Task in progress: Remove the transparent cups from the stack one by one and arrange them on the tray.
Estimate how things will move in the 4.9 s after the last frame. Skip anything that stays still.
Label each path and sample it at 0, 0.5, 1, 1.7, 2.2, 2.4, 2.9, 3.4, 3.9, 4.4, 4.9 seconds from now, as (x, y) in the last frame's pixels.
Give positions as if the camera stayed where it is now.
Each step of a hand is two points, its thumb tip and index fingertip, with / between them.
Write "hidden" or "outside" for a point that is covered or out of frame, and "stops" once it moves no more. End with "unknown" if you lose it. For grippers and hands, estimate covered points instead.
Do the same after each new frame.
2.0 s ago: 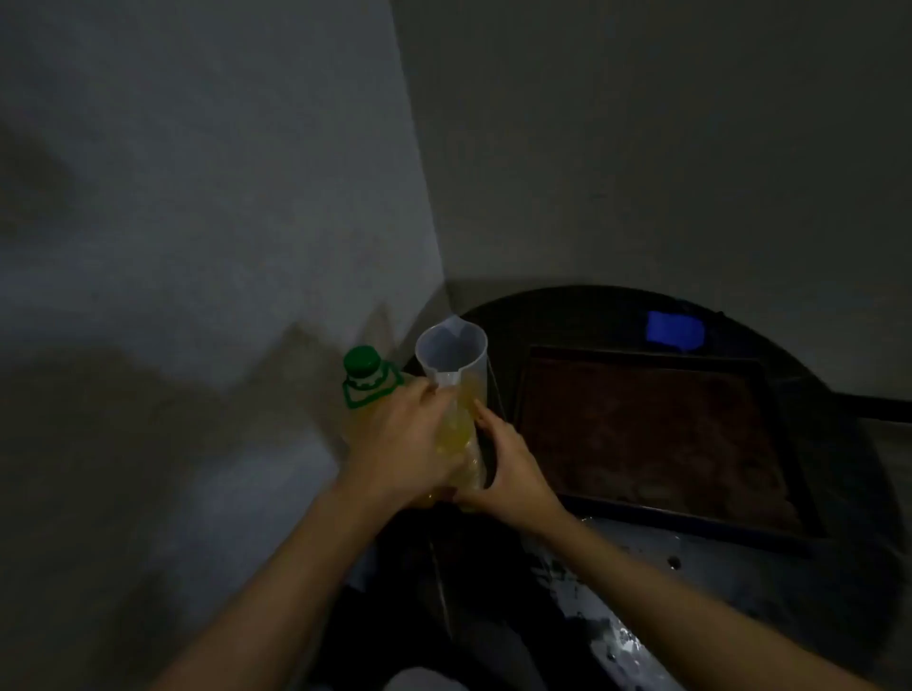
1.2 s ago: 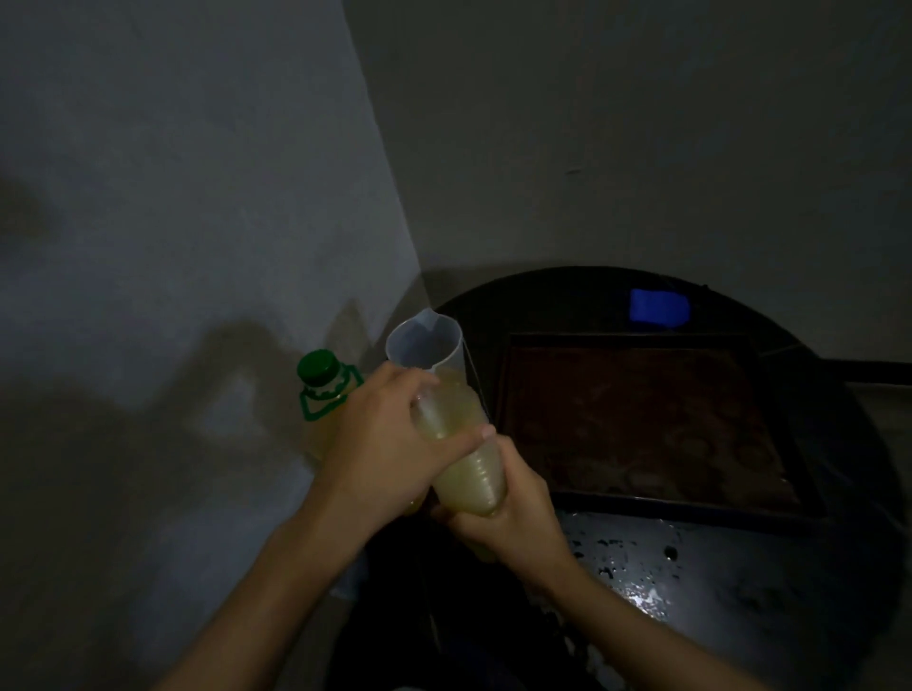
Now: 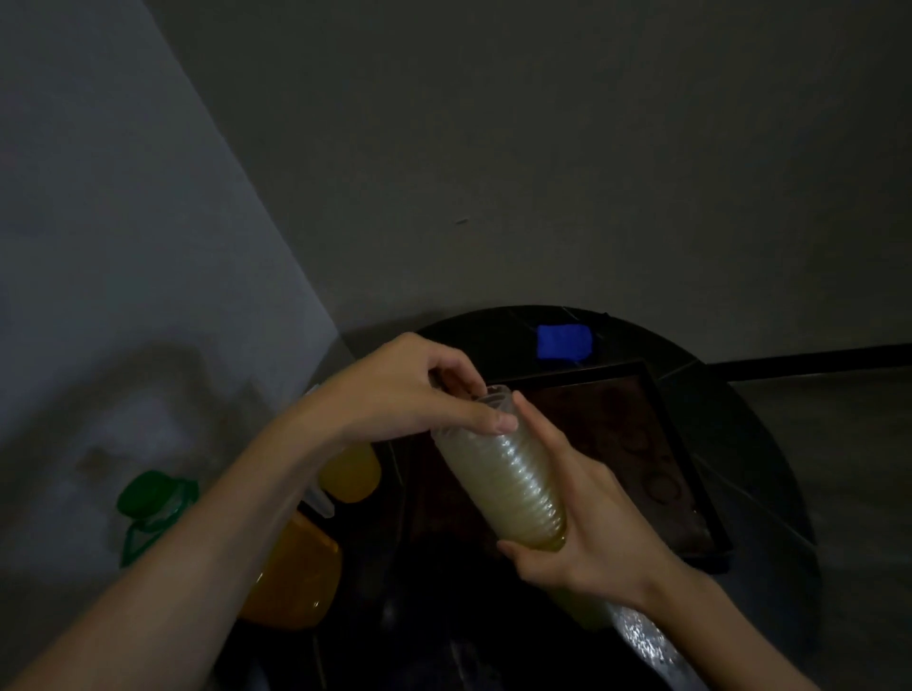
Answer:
stack of transparent plastic cups: (516, 499) (528, 453) (557, 423) (597, 383) (601, 381) (598, 382) (597, 383) (578, 401) (578, 410) (593, 403) (616, 394)
transparent plastic cup: hidden (496, 392) (479, 292) (441, 396) (436, 395) (436, 396) (435, 396) (424, 395) stops
transparent plastic cup: hidden hidden hidden hidden hidden hidden hidden hidden (561, 350) (514, 289) (493, 384)
left hand: (513, 420)/(499, 401) (522, 389)/(497, 372) (471, 256)/(453, 254) (455, 404)/(430, 360) (447, 401)/(427, 363) (449, 403)/(429, 362) (446, 410)/(425, 363) (576, 352)/(562, 324) (577, 371)/(557, 345) (487, 267)/(484, 251) (505, 402)/(482, 352)
right hand: (501, 552)/(516, 389) (517, 503)/(525, 362) (536, 476)/(567, 346) (569, 417)/(641, 308) (571, 416)/(639, 308) (570, 416)/(637, 307) (569, 418)/(637, 306) (552, 438)/(588, 329) (554, 453)/(579, 339) (572, 445)/(602, 333) (590, 427)/(636, 318)

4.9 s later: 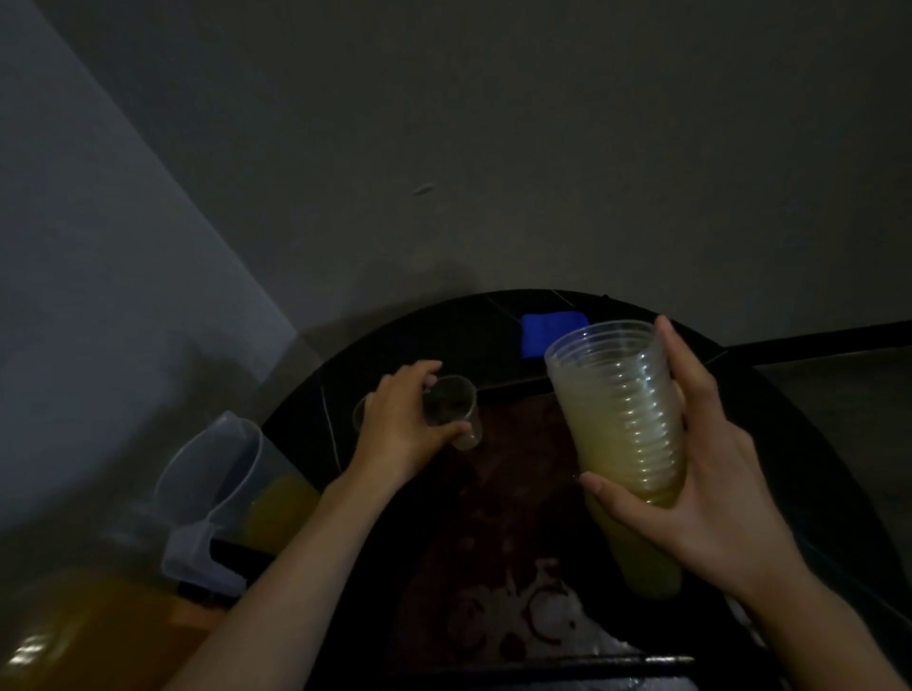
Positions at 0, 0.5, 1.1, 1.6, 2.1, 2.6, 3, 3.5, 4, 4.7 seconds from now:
stack of transparent plastic cups: (627, 446) (620, 453) (617, 454) (610, 469) (629, 462) (632, 464) (685, 446) (701, 443) stops
transparent plastic cup: (453, 409) (447, 409) (445, 410) (467, 410) (499, 410) (556, 411) stops
transparent plastic cup: hidden hidden hidden hidden (608, 377) (616, 343) (530, 318) (528, 402) (516, 401) (540, 417)
left hand: (474, 428)/(443, 360) (460, 423)/(427, 362) (464, 436)/(439, 363) (603, 377)/(581, 353) (645, 364)/(595, 353) (647, 311)/(593, 309) (536, 289)/(507, 250) (537, 420)/(524, 352) (529, 412)/(513, 358) (663, 338)/(641, 311)
right hand: (586, 501)/(657, 317) (576, 508)/(644, 326) (569, 502)/(645, 330) (569, 515)/(618, 342) (583, 508)/(636, 343) (588, 509)/(642, 344) (630, 486)/(713, 319) (651, 470)/(739, 311) (649, 470)/(731, 312) (638, 466)/(724, 314)

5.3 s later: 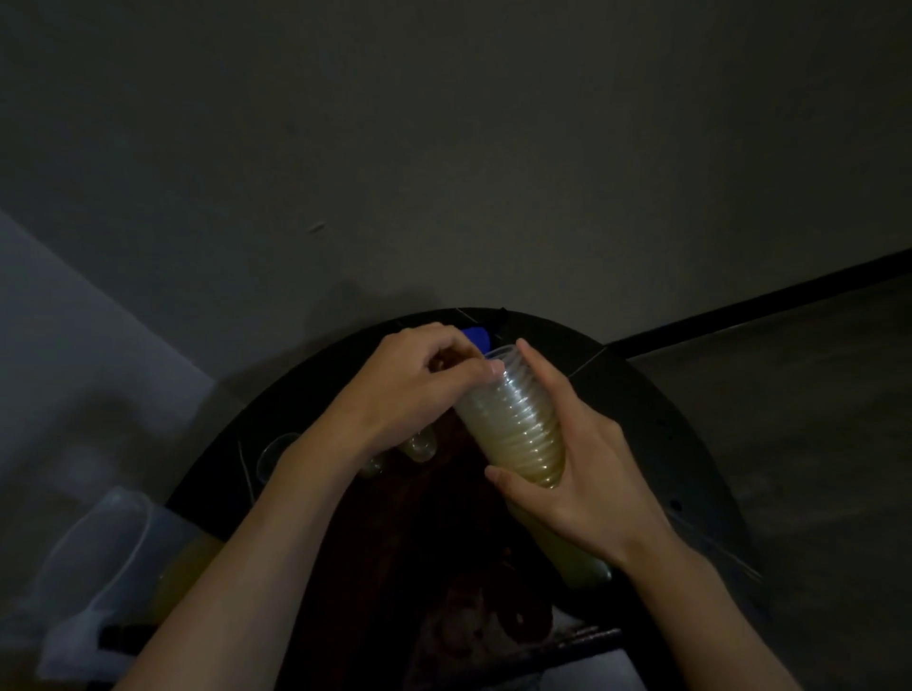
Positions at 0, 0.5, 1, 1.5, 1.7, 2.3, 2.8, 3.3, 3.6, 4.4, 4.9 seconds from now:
stack of transparent plastic cups: (524, 449) (555, 439) (590, 425) (588, 428) (584, 428) (589, 429) (587, 435) (615, 429) (620, 428) (669, 412) (667, 412)
transparent plastic cup: (490, 385) (437, 310) (474, 407) (464, 407) stops
transparent plastic cup: hidden hidden hidden hidden hidden hidden hidden (584, 361) (582, 361) (524, 382) (530, 386)
left hand: (502, 361)/(493, 370) (404, 256)/(415, 266) (494, 413)/(467, 379) (481, 408)/(454, 383) (481, 405)/(453, 384) (457, 362)/(445, 355) (591, 338)/(567, 355) (616, 339)/(587, 349) (607, 343)/(569, 348) (539, 397)/(519, 343) (546, 407)/(527, 352)
right hand: (490, 481)/(526, 339) (517, 463)/(563, 324) (550, 440)/(608, 308) (550, 438)/(606, 308) (545, 439)/(603, 307) (551, 435)/(610, 305) (543, 435)/(590, 316) (575, 434)/(611, 321) (584, 442)/(611, 326) (630, 391)/(698, 299) (630, 393)/(694, 300)

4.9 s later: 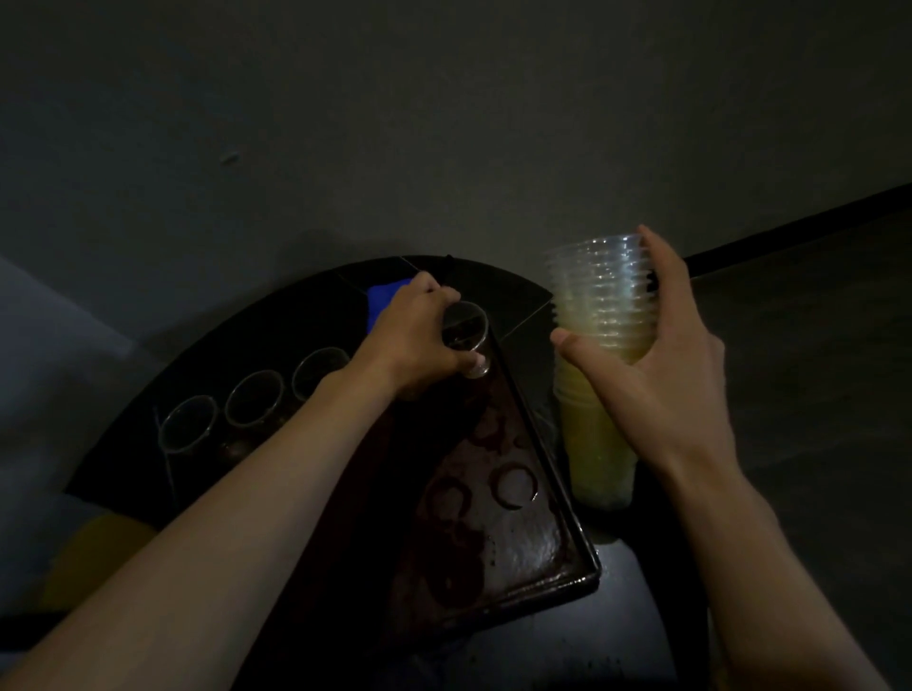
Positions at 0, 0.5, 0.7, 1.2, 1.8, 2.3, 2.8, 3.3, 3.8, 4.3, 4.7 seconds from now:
stack of transparent plastic cups: (601, 359) (600, 359) (598, 360) (534, 381) (298, 538) (242, 561) (233, 552) (276, 517) (284, 512) (296, 504) (283, 512)
transparent plastic cup: hidden hidden hidden hidden hidden outside outside outside (57, 559) (44, 557) outside
left hand: (483, 359)/(465, 300) (476, 368)/(461, 288) (474, 361)/(467, 296) (428, 328)/(431, 284) (226, 459)/(251, 464) (169, 479)/(196, 489) outside/(31, 478) (179, 509)/(97, 470) (199, 501)/(135, 472) (198, 493)/(145, 472) (136, 477)/(119, 457)
right hand: (562, 338)/(637, 228) (560, 339)/(632, 228) (556, 340)/(629, 228) (486, 376)/(543, 237) (249, 580)/(239, 410) (202, 618)/(189, 445) (206, 603)/(184, 433) (251, 554)/(234, 402) (259, 548)/(244, 395) (266, 537)/(255, 388) (256, 546)/(247, 387)

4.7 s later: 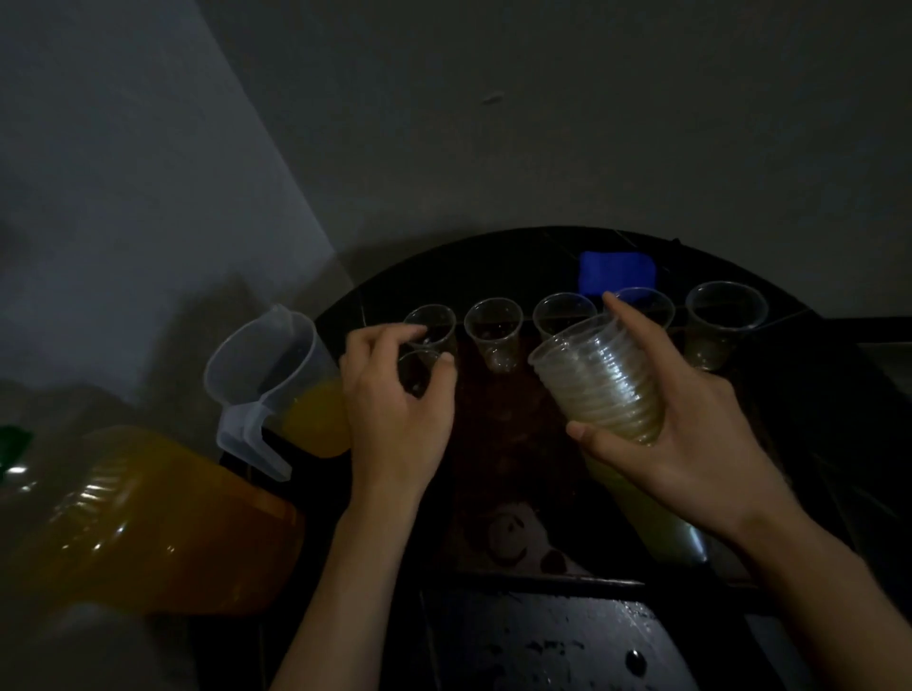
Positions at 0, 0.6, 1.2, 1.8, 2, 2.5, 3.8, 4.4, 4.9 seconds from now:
stack of transparent plastic cups: (614, 419) (586, 444) (603, 442) (677, 404) (675, 403) (676, 402) (668, 413) (733, 398) (777, 388)
transparent plastic cup: hidden (538, 391) (505, 354) (505, 361) (505, 371) (502, 377) hidden (503, 381) (503, 381)
transparent plastic cup: hidden hidden hidden hidden hidden hidden (644, 345) (567, 267) (602, 367)
left hand: (449, 351)/(429, 330) (552, 385)/(533, 352) (483, 332)/(455, 305) (527, 378)/(485, 301) (529, 388)/(486, 316) (523, 393)/(478, 325) (662, 315)/(632, 308) (545, 232)/(503, 202) (625, 389)/(588, 324)
right hand: (574, 442)/(605, 295) (544, 483)/(553, 323) (568, 487)/(569, 332) (630, 427)/(659, 290) (628, 421)/(660, 287) (629, 419)/(662, 283) (622, 430)/(653, 281) (680, 397)/(738, 265) (725, 371)/(796, 255)

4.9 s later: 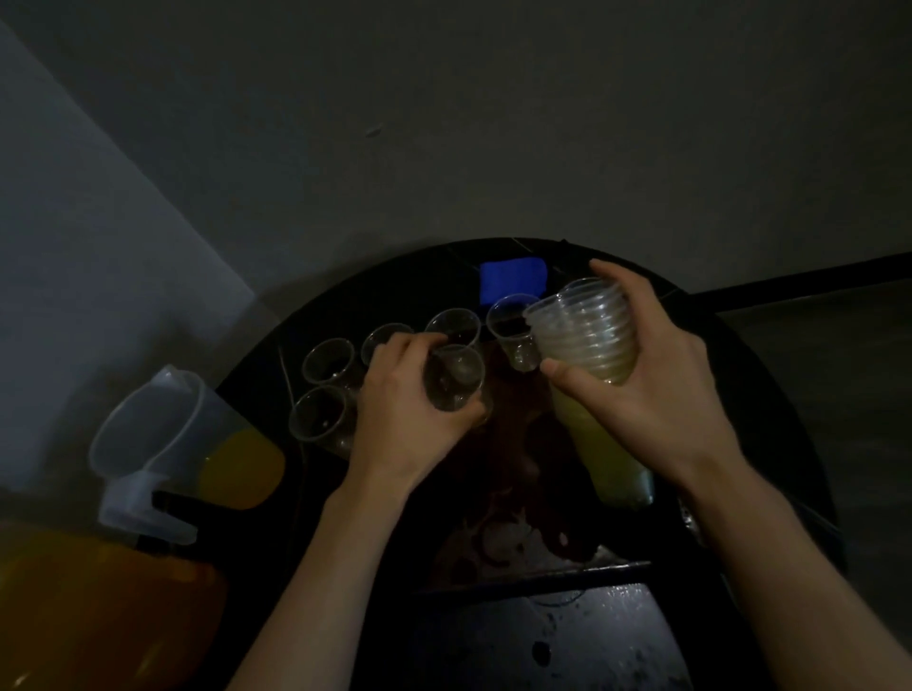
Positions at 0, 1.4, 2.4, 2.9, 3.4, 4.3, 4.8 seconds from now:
stack of transparent plastic cups: (593, 378) (578, 382) (594, 360) (677, 346) stops
transparent plastic cup: (457, 380) (474, 394) (474, 394) (474, 394) hidden hidden hidden
transparent plastic cup: hidden hidden (562, 299) (522, 294) (539, 366) (537, 375) (538, 375)
left hand: (488, 395)/(453, 339) (487, 276)/(483, 267) (574, 258)/(536, 245) (529, 295)/(487, 234) (562, 388)/(528, 333) (560, 390)/(527, 344) (563, 400)/(528, 343)
right hand: (545, 370)/(592, 256) (527, 388)/(581, 267) (547, 377)/(579, 260) (630, 318)/(698, 233) (629, 303)/(695, 224) (638, 299)/(707, 222) (634, 301)/(703, 223)

